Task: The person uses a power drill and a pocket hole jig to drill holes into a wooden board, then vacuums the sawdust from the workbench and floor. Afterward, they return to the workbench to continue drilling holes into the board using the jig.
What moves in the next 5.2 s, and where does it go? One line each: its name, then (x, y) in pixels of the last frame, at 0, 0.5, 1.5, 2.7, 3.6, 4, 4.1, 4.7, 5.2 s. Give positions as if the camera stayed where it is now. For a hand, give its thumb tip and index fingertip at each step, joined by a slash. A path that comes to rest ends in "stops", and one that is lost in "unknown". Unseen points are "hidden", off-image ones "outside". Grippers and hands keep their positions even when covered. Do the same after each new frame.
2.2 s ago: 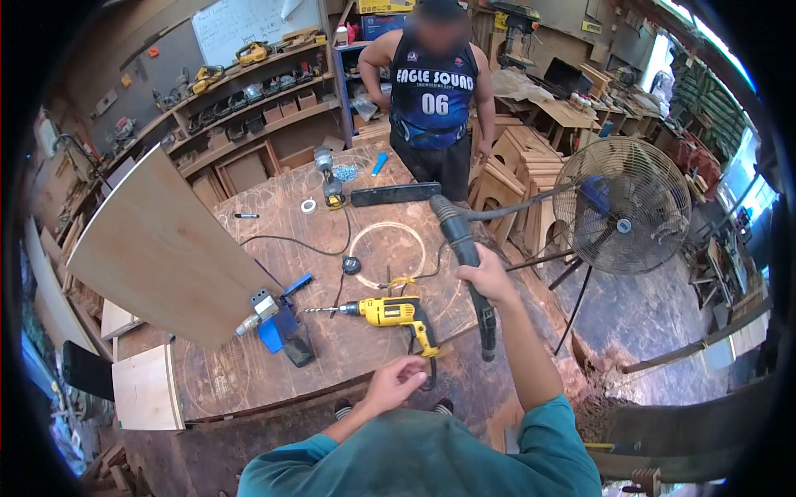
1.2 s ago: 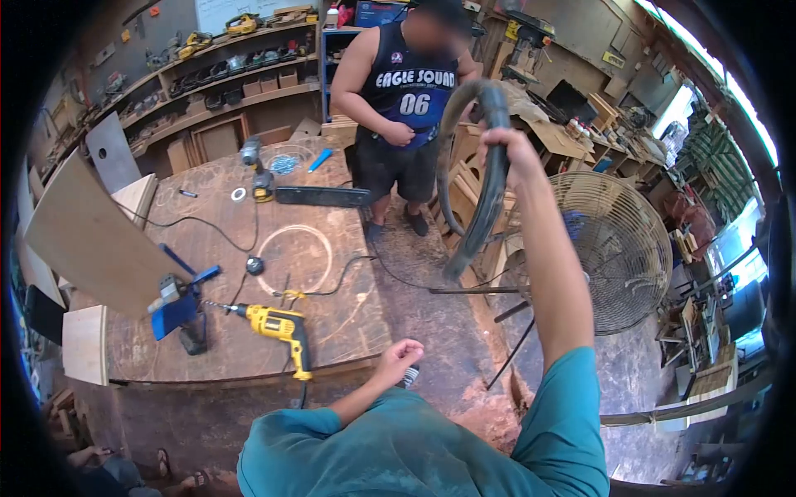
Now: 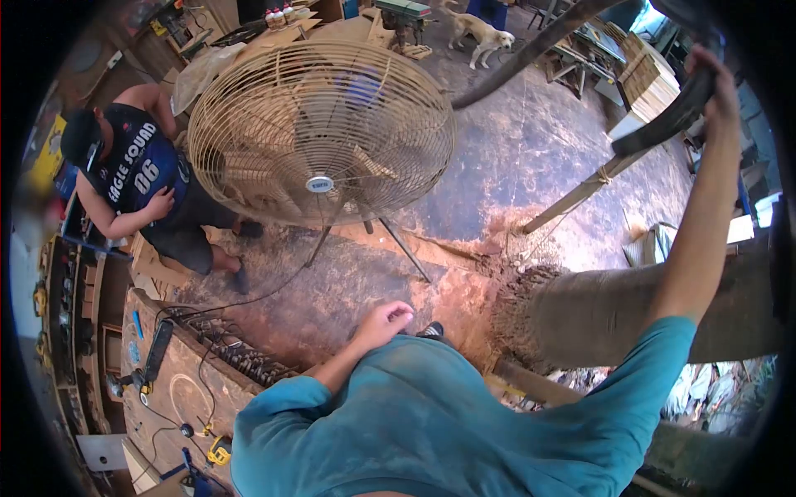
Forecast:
black vacuum hose: (687, 102) (554, 99) (450, 77) (405, 43) (413, 43) (416, 47) (419, 47) (418, 41) (426, 38)
left hand: (407, 313)/(408, 309) (493, 206)/(490, 208) (424, 71)/(430, 69) (397, 46)/(402, 44) (412, 48)/(416, 46) (421, 51)/(424, 49) (423, 52)/(426, 51) (424, 45)/(426, 45) (434, 42)/(436, 42)
right hand: (695, 42)/(689, 40) (545, 93)/(546, 93) (446, 78)/(449, 84) (364, 53)/(359, 53) (359, 58)/(360, 57) (362, 59)/(361, 60) (363, 57)/(363, 60) (366, 59)/(366, 61) (358, 53)/(350, 53)

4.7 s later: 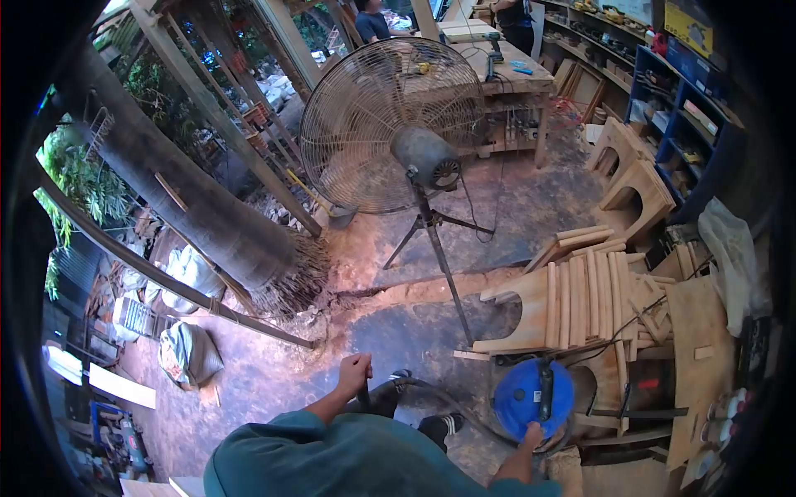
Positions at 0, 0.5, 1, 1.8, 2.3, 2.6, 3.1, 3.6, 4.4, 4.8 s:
black vacuum hose: (392, 386) (377, 394) (342, 422) (311, 401) (256, 357) (219, 355) (207, 283) (232, 229) (250, 237) (252, 235)
blue shop vacuum: (534, 398) (532, 401) (538, 398) (498, 422) (435, 417) (405, 397) (394, 353) (397, 340) (403, 349) (403, 349)
left hand: (368, 351)/(370, 366) (349, 355)/(350, 370) (294, 366)/(292, 378) (260, 332)/(258, 343) (222, 293)/(216, 301) (183, 291)/(180, 300) (168, 244)/(167, 252) (204, 202)/(203, 209) (219, 213)/(217, 220) (226, 208)/(223, 216)
right hand: (530, 422)/(530, 426) (542, 414)/(560, 413) (543, 399)/(554, 398) (490, 429)/(501, 425) (422, 413)/(435, 409) (390, 393)/(401, 396) (377, 331)/(379, 337) (360, 318)/(363, 322) (348, 323)/(356, 307) (347, 326)/(356, 310)

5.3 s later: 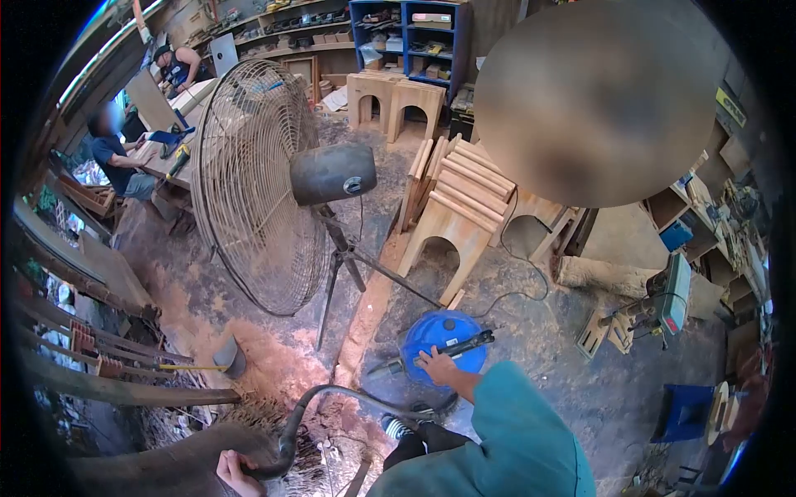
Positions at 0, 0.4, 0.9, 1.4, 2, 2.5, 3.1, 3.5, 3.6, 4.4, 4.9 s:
black vacuum hose: (290, 432) (313, 426) (269, 433) (201, 380) (111, 273) (143, 216) (134, 214) (134, 219) (136, 214) (139, 220) (204, 289)
left hand: (227, 448)/(240, 461) (265, 439)/(281, 453) (248, 443)/(263, 454) (159, 360)/(168, 368) (98, 236)/(99, 242) (125, 189)/(123, 193) (137, 194)/(135, 196) (138, 196)/(136, 197) (137, 189)/(134, 192) (143, 197)/(140, 201) (184, 221)/(178, 226)
right hand: (434, 373)/(420, 356) (430, 369)/(417, 356) (427, 382)/(405, 363) (403, 384)/(392, 357) (250, 327)/(252, 331) (208, 238)/(213, 242) (170, 225)/(174, 228) (148, 295)/(150, 298) (148, 291)/(151, 295) (177, 330)/(181, 331) (254, 342)/(263, 346)

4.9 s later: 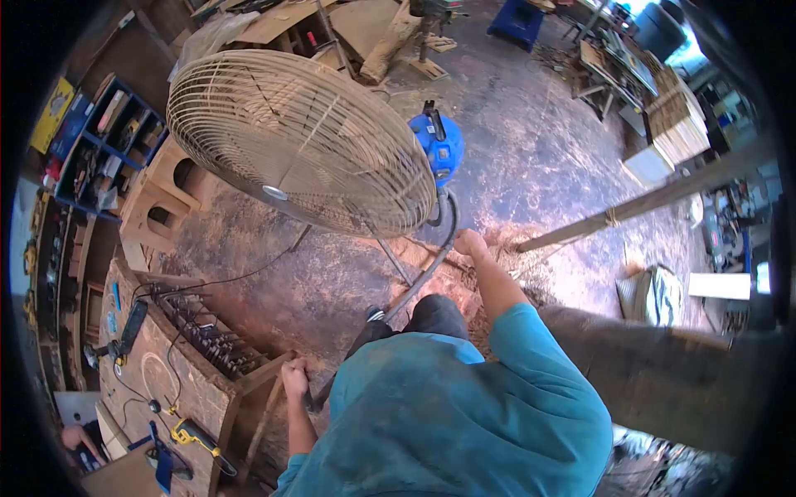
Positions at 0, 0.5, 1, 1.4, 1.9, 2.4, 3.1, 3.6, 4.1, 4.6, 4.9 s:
black vacuum hose: (404, 298) (414, 234) (451, 309) (461, 362) (413, 441) (297, 495) outside outside outside outside outside
blue shop vacuum: (434, 149) (429, 147) (432, 148) (438, 153) (440, 166) stops
left hand: (302, 357)/(308, 371) (401, 325)/(404, 336) (436, 372)/(440, 385) (442, 470)/(447, 484) outside unknown
right hand: (456, 236)/(456, 233) (435, 125)/(444, 122) (432, 115)/(431, 114) (435, 120)/(434, 122) (437, 142)/(440, 140) (453, 271)/(446, 265) (266, 470)/(252, 467) outside outside outside/(179, 494) outside/(175, 493)

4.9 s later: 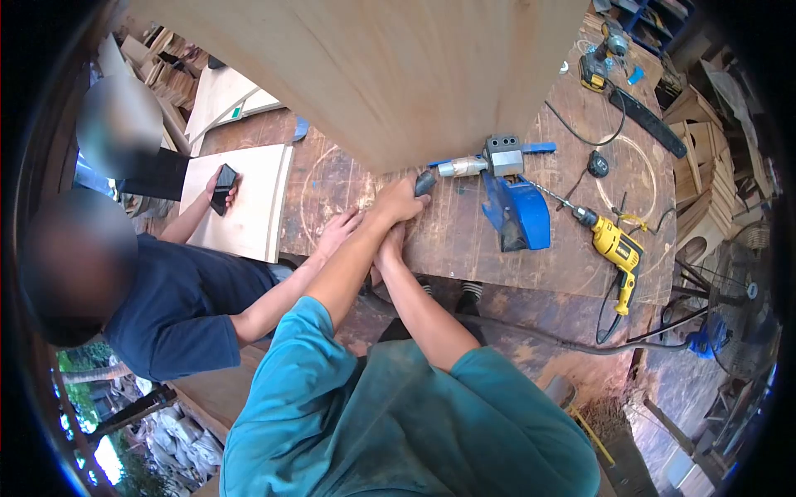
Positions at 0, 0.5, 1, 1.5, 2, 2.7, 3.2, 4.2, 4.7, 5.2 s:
black vacuum hose: (373, 283) (363, 270) (365, 265) (373, 261) (389, 275) (432, 194) (374, 229) (378, 233) (369, 237) (400, 203)
blue pocket hole jig: (514, 196) (514, 196) (516, 195) (524, 183) (528, 179) (525, 184) (524, 186) (523, 188) (523, 183) (530, 171)
large plywood board: (398, 75) (398, 75) (385, 72) (383, 74) (399, 74) (368, 81) (380, 75) (401, 59) (374, 33) (396, 7)
left hand: (427, 196)/(415, 177) (424, 190)/(427, 176) (425, 192)/(430, 177) (433, 196)/(439, 180) (453, 195)/(450, 177) (434, 200)/(434, 179) (423, 191)/(428, 176) (434, 189)/(428, 174) (440, 178)/(416, 158) (271, 116)/(274, 103)
right hand: (386, 209)/(387, 202) (422, 215)/(431, 199) (509, 211)/(514, 208) (529, 204)/(537, 195) (532, 202)/(540, 188) (527, 207)/(531, 184) (527, 214)/(531, 185) (518, 208)/(530, 187) (528, 225)/(543, 209) (548, 226)/(552, 198)

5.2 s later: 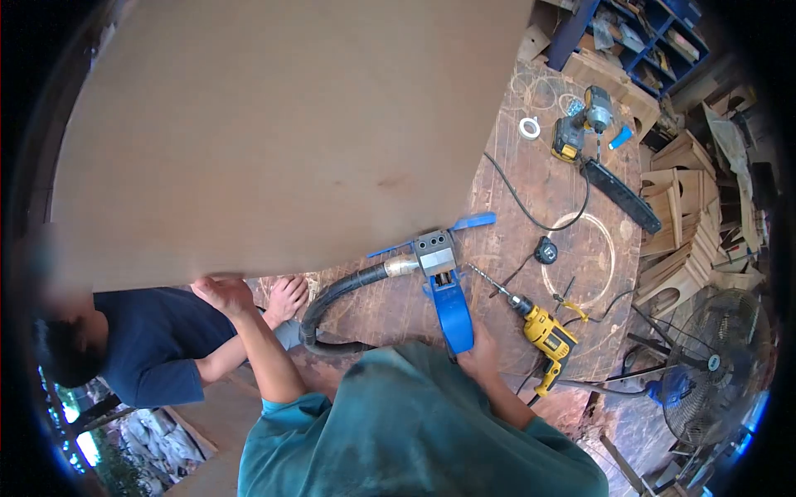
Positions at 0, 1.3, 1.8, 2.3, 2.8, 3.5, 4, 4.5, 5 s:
large plywood board: (298, 137) (296, 153) (280, 195) (288, 218) (294, 219) (230, 248) (220, 245) (205, 246) (232, 231)
yellow corded power drill: (547, 334) (547, 334) (547, 336) (550, 348) (554, 369) (425, 340) (386, 328) (390, 306) (399, 304)
left hand: (196, 282)/(202, 246) (203, 279)/(224, 266) (203, 265)/(223, 246) (199, 270)/(220, 253) (205, 272)/(211, 245) (205, 282)/(209, 251) (207, 279)/(210, 253) (203, 284)/(203, 249) (226, 277)/(231, 252)
right hand: (456, 335)/(469, 307) (466, 320)/(471, 304) (557, 355)/(566, 350) (550, 374)/(555, 362) (590, 416)/(626, 373) (503, 392)/(491, 323) (473, 371)/(415, 302) (460, 343)/(417, 276) (459, 345)/(426, 275)

